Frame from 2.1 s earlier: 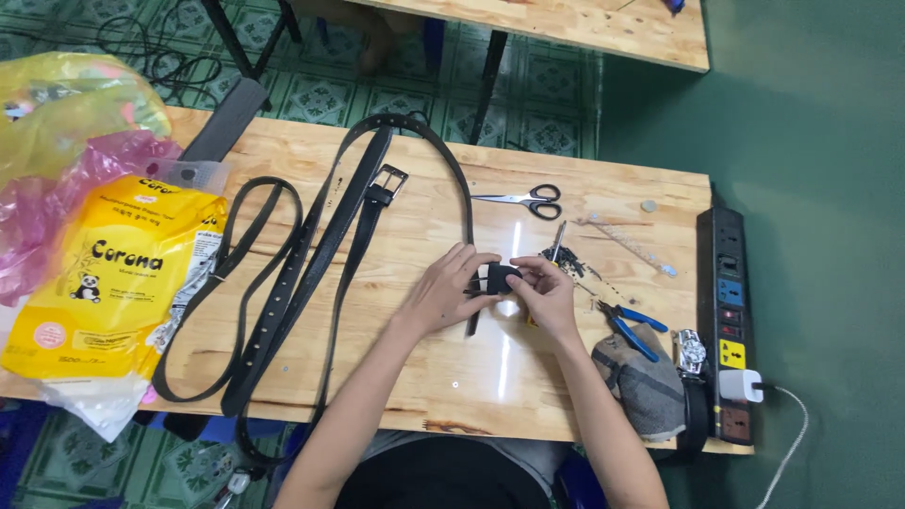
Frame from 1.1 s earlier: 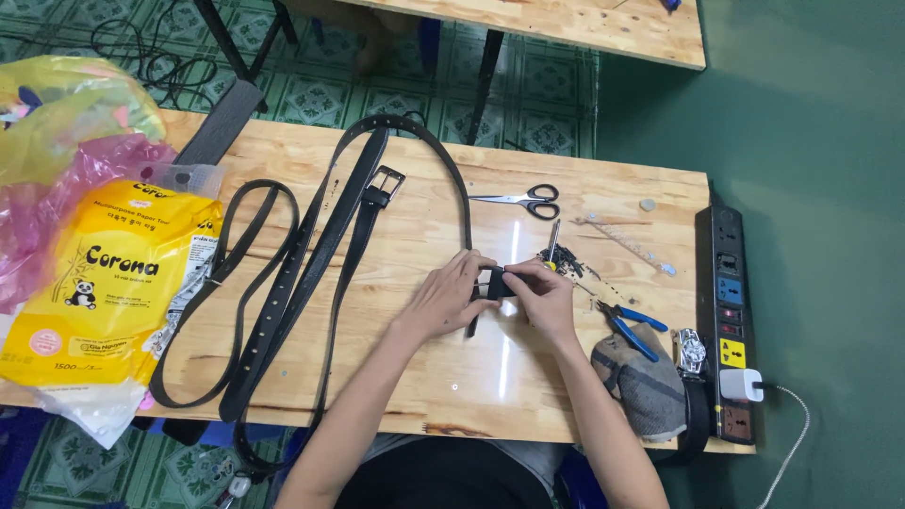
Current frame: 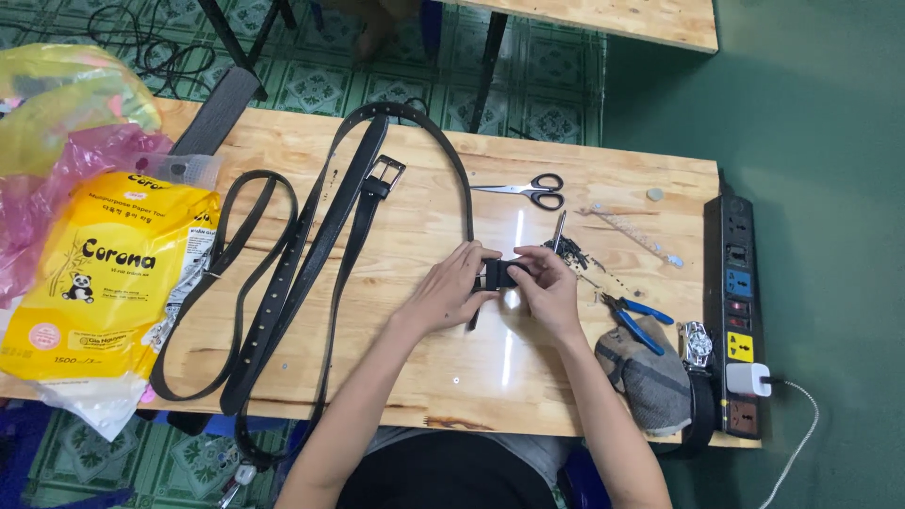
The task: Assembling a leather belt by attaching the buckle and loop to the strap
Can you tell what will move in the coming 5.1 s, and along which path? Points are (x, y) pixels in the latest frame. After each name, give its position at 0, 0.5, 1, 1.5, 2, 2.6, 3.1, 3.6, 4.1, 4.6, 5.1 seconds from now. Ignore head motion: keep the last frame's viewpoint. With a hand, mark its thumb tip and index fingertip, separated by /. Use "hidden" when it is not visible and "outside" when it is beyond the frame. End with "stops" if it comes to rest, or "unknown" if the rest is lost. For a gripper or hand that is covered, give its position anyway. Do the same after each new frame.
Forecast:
left hand: (498, 295)/(498, 259) (500, 294)/(501, 253) (500, 291)/(502, 245) (490, 272)/(489, 240) (477, 258)/(475, 231) (477, 266)/(478, 239) (482, 272)/(484, 245) (487, 275)/(489, 248) (480, 265)/(481, 241) stops
right hand: (511, 269)/(517, 248) (518, 264)/(526, 244) (523, 262)/(526, 244) (522, 263)/(528, 242) (492, 287)/(509, 239) (496, 290)/(505, 253) (490, 289)/(498, 255) (484, 285)/(496, 252) (489, 287)/(502, 252) stops

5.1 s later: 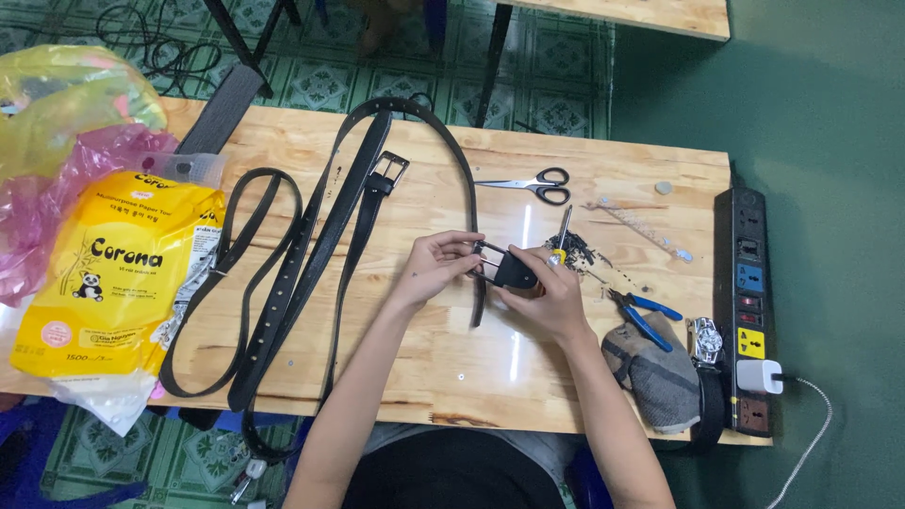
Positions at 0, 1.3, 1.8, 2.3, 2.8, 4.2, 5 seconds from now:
left hand: (479, 259)/(481, 234) (485, 271)/(486, 244) (481, 261)/(489, 241) (484, 266)/(487, 241) (489, 273)/(488, 244) (492, 271)/(497, 245) (478, 254)/(482, 232)

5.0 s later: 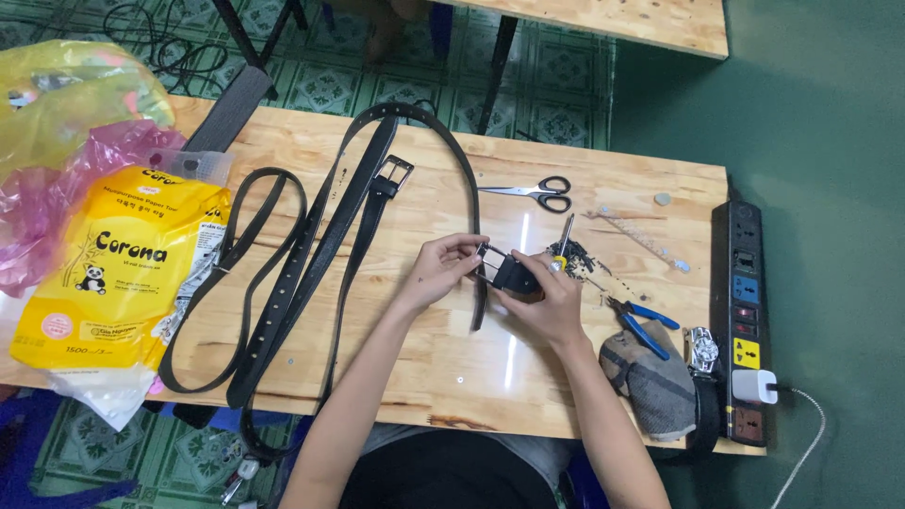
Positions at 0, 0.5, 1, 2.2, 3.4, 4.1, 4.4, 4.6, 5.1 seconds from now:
left hand: (480, 258)/(484, 237) (483, 264)/(485, 243) (493, 277)/(496, 253) (488, 270)/(491, 250) (489, 274)/(491, 249) (491, 278)/(495, 251) (489, 277)/(492, 252) (484, 267)/(484, 243) (479, 260)/(477, 234)

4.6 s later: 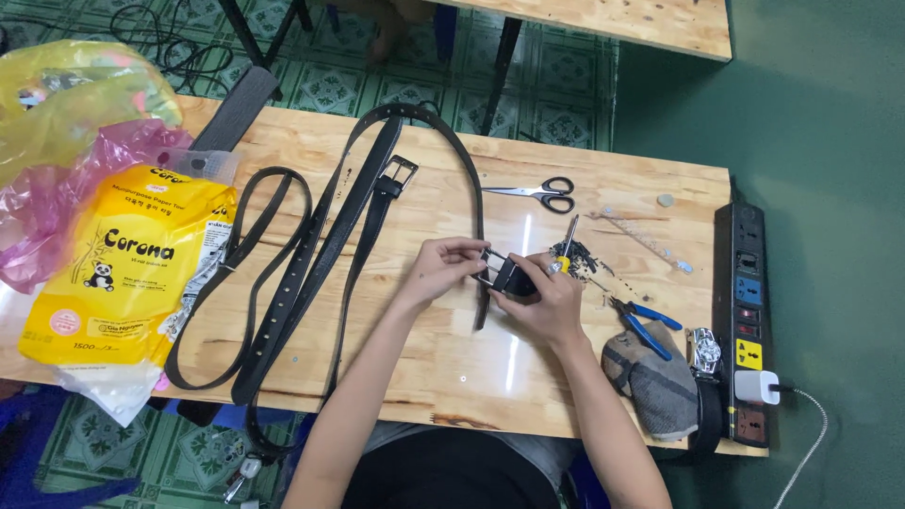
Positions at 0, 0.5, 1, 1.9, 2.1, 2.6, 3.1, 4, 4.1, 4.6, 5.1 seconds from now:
left hand: (487, 267)/(487, 243) (482, 259)/(480, 234) (487, 276)/(487, 248) (493, 273)/(493, 249) (491, 271)/(489, 246) (484, 264)/(483, 240) (497, 277)/(497, 255) (494, 269)/(492, 257) stops
right hand: (496, 290)/(510, 256) (500, 285)/(515, 253) (494, 294)/(511, 261) (492, 288)/(507, 259) (496, 289)/(509, 257) (501, 289)/(514, 258) (497, 290)/(510, 252) (512, 276)/(522, 251) stops

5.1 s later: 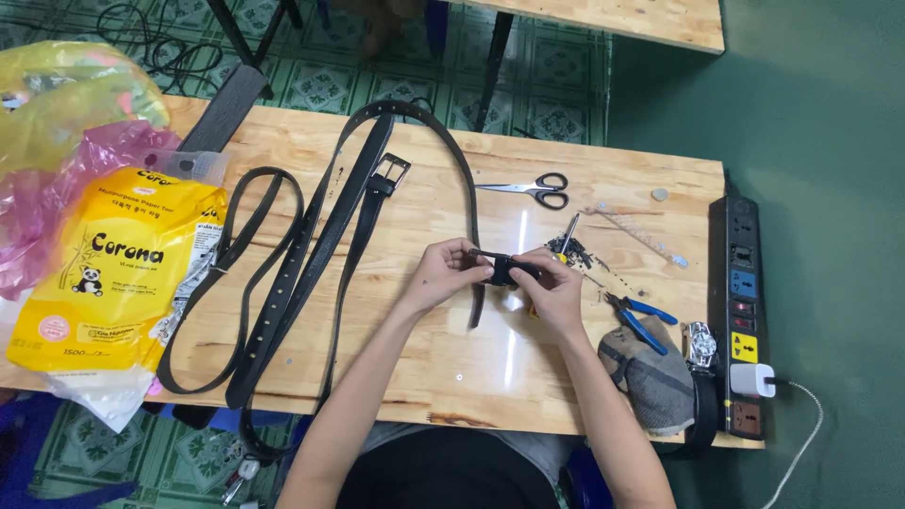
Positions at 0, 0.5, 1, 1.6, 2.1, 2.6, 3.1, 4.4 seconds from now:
belt buckle with short black leather piece and loop: (502, 269) (501, 269) (501, 269) (501, 268) (499, 273) (498, 271) (502, 272) (517, 245)
left hand: (492, 274)/(484, 259) (491, 274)/(482, 260) (491, 274)/(482, 261) (490, 270)/(485, 252) (488, 277)/(495, 263) (488, 269)/(491, 254) (493, 267)/(494, 255) (509, 265)/(509, 226)
right hand: (508, 272)/(512, 256) (510, 270)/(515, 255) (509, 271)/(516, 255) (513, 269)/(517, 254) (511, 271)/(511, 259) (508, 273)/(511, 258) (510, 272)/(513, 259) (524, 249)/(533, 226)

